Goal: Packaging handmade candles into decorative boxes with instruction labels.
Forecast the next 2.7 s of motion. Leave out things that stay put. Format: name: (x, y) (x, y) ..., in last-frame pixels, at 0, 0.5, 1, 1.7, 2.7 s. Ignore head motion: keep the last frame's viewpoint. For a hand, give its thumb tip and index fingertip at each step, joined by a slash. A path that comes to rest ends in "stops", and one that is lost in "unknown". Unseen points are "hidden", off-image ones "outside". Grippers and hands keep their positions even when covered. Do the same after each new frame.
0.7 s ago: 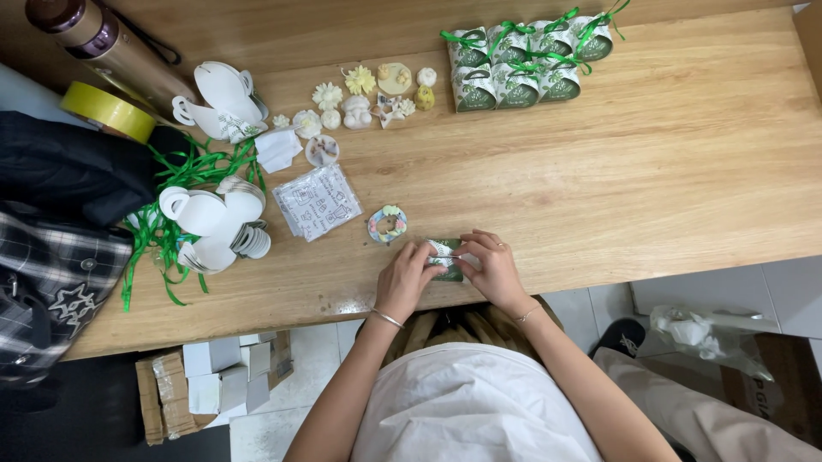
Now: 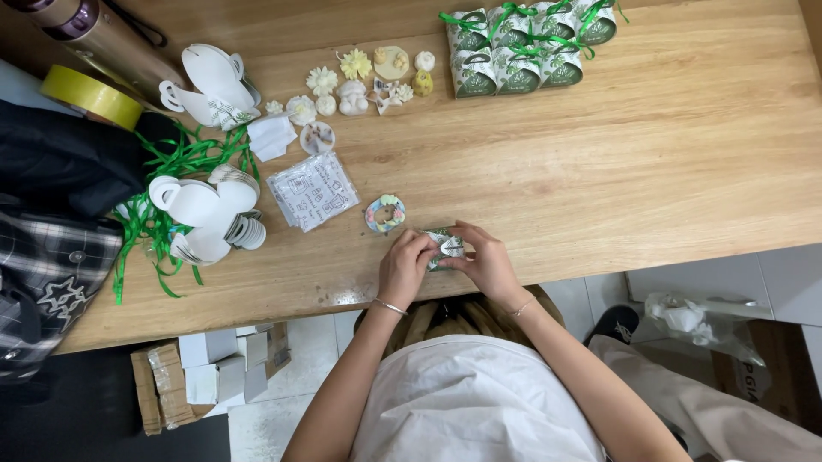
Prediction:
right hand: (444, 261)/(452, 229) (438, 261)/(451, 227) (445, 255)/(446, 245) (446, 258)/(447, 248) (456, 262)/(442, 252)

